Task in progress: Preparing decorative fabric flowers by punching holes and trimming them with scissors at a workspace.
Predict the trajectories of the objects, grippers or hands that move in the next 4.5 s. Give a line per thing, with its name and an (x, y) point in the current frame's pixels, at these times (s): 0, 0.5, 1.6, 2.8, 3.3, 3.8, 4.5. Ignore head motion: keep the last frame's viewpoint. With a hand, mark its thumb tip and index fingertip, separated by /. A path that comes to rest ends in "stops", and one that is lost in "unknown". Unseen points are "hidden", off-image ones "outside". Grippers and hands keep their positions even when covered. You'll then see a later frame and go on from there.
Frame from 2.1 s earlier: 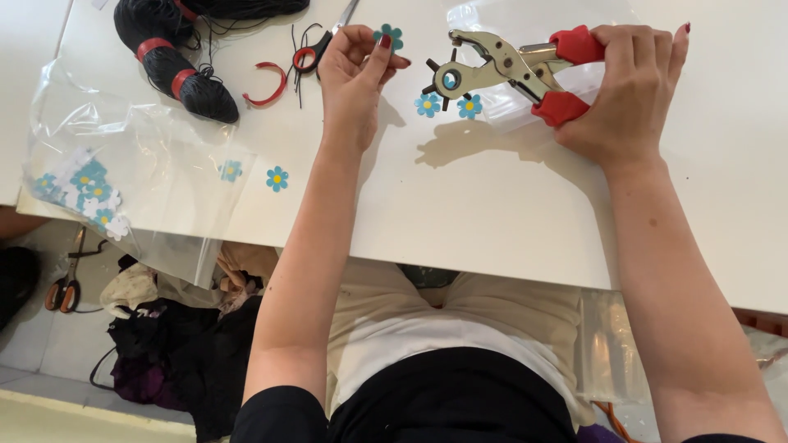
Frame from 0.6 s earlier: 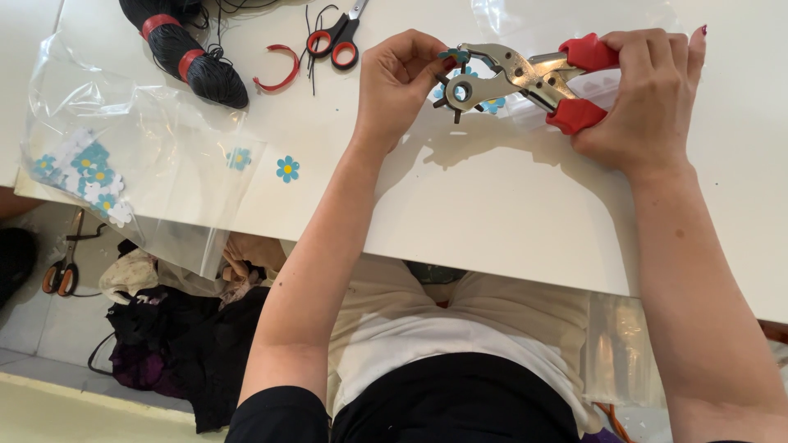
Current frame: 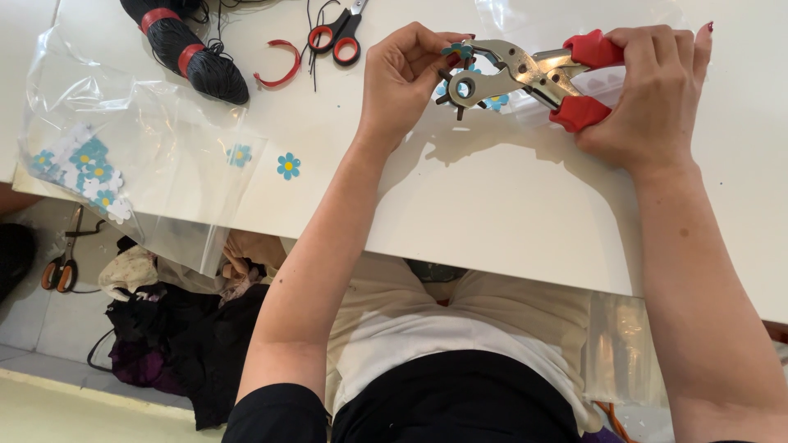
red-handled rotary hole punch pliers: (529, 74) (530, 74) (531, 75) (520, 75) (531, 64) (528, 67) (544, 59)
blue fabric flower with white back: (458, 52) (457, 53) (458, 55) (451, 54) (462, 40) (457, 45) (472, 27)
blue fabric flower with white back: (288, 166) (288, 166) (288, 166) (288, 166) (288, 166) (298, 158) (348, 153)
left hand: (448, 66)/(449, 59) (451, 63)/(449, 60) (450, 63)/(450, 61) (389, 46)/outside (282, 149)/(269, 132) (308, 167)/(289, 152) (235, 164)/(222, 145)
right hand: (575, 107)/(609, 42) (578, 108)/(605, 45) (579, 106)/(599, 53) (583, 105)/(597, 70) (595, 103)/(598, 58) (592, 106)/(597, 63) (595, 103)/(608, 57)

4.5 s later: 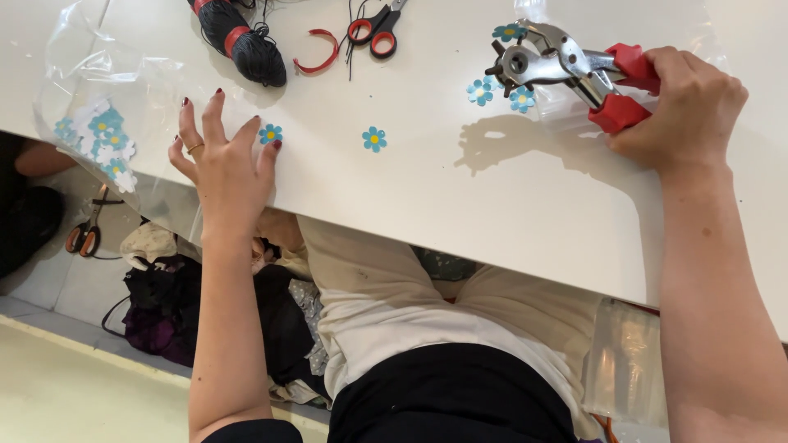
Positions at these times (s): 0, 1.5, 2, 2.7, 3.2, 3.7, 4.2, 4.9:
red-handled rotary hole punch pliers: (576, 69) (563, 86) stops
blue fabric flower with white back: (508, 32) (492, 69) hidden hidden hidden hidden hidden hidden
blue fabric flower with white back: (271, 135) (434, 2) (480, 50) (498, 61) (501, 65) stops
left hand: (270, 144)/(260, 125) outside (477, 44)/(470, 46) (492, 64)/(491, 60) (492, 68)/(494, 65) stops
right hand: (623, 115)/(640, 71) (611, 117)/(635, 62) (609, 120)/(645, 60) (613, 118)/(642, 60) (607, 119)/(643, 61) stops

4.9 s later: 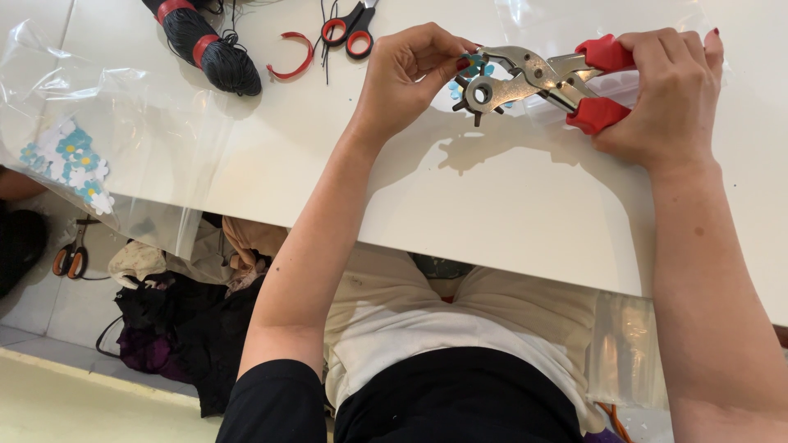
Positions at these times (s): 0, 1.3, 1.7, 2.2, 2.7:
red-handled rotary hole punch pliers: (545, 79) (557, 64) (559, 62) (548, 67) (550, 73)
blue fabric flower with white back: (472, 64) (485, 35) (487, 33) (478, 46) (477, 50)
left hand: (464, 62)/(464, 62) outside (120, 136)/(94, 115) (282, 151)/(269, 126) (412, 74)/(424, 58)
right hand: (587, 106)/(616, 56) (607, 100)/(623, 62) stops

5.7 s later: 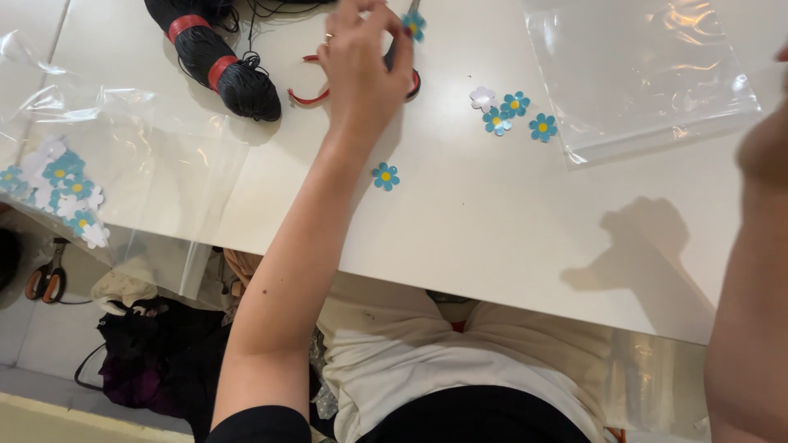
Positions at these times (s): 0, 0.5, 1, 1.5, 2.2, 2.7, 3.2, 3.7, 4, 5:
black and red scissors: (401, 55) (416, 60) (429, 66) (443, 57) (522, 83) (513, 102) (502, 96) (501, 99) (537, 84) (528, 91)
blue fabric flower with white back: (414, 25) (419, 41) (420, 45) (420, 28) (441, 20) (444, 38) (435, 28) (433, 26) (431, 28) (461, 53)
left hand: (398, 38)/(397, 44) (389, 67)/(399, 42) (386, 77)/(401, 49) (410, 69)/(411, 55) (434, 37)/(437, 43) (437, 50)/(424, 61) (433, 37)/(413, 12) (429, 35)/(413, 17) (433, 39)/(430, 10) (454, 65)/(469, 47)

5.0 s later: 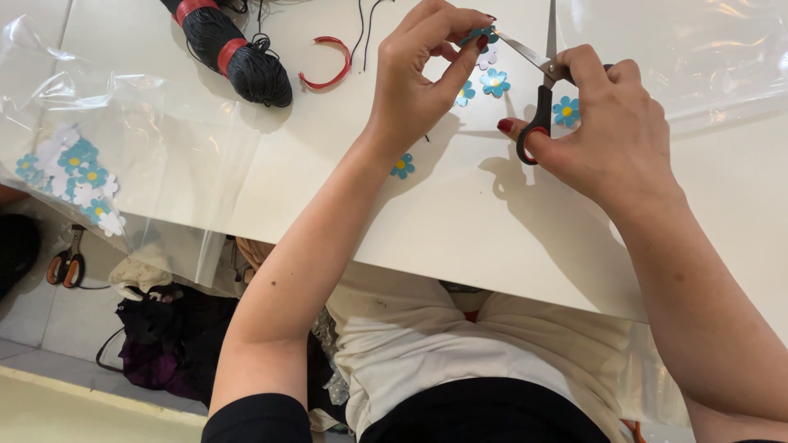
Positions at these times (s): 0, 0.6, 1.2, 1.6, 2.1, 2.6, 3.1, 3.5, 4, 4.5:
right hand: (510, 129)/(554, 78) (514, 129)/(570, 73) (514, 124)/(563, 74) (513, 127)/(562, 75) (510, 130)/(564, 79) (512, 126)/(567, 77) (510, 127)/(567, 80) (509, 126)/(565, 82) stops

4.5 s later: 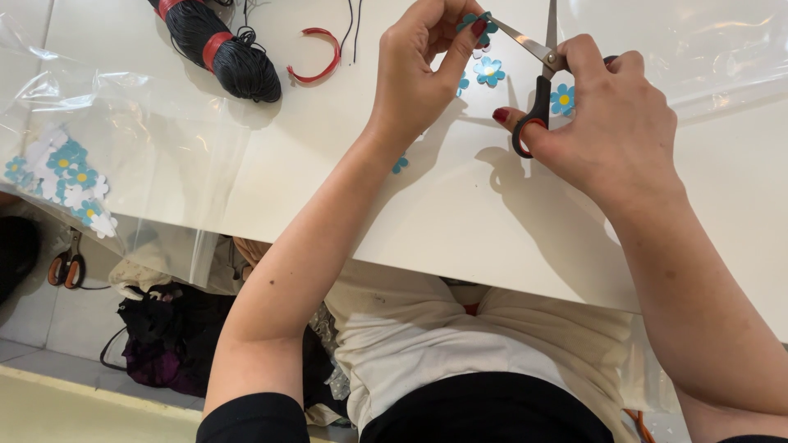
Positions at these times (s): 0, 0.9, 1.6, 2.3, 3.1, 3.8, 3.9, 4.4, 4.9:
black and red scissors: (550, 62) (551, 60) (548, 64) (550, 61) (608, 43) (572, 60) (559, 51) (594, 50) (640, 29)
blue fabric flower with white back: (478, 27) (478, 23) (473, 26) (473, 21) (511, 73) (492, 37) (484, 30) (475, 36) (518, 64)
left hand: (476, 32)/(480, 23) (474, 25)/(474, 17) (465, 29)/(475, 29) (474, 23)/(473, 6) (516, 68)/(506, 21) (497, 38)/(487, 22) (489, 29)/(479, 21) (451, 51)/(474, 55) (500, 74)/(494, 103)
right hand: (504, 117)/(557, 69) (505, 115)/(561, 65) (502, 120)/(561, 69) (504, 112)/(555, 66) (530, 75)/(590, 26) (514, 94)/(554, 55) (513, 109)/(554, 57) (534, 87)/(583, 26) (548, 93)/(619, 24)

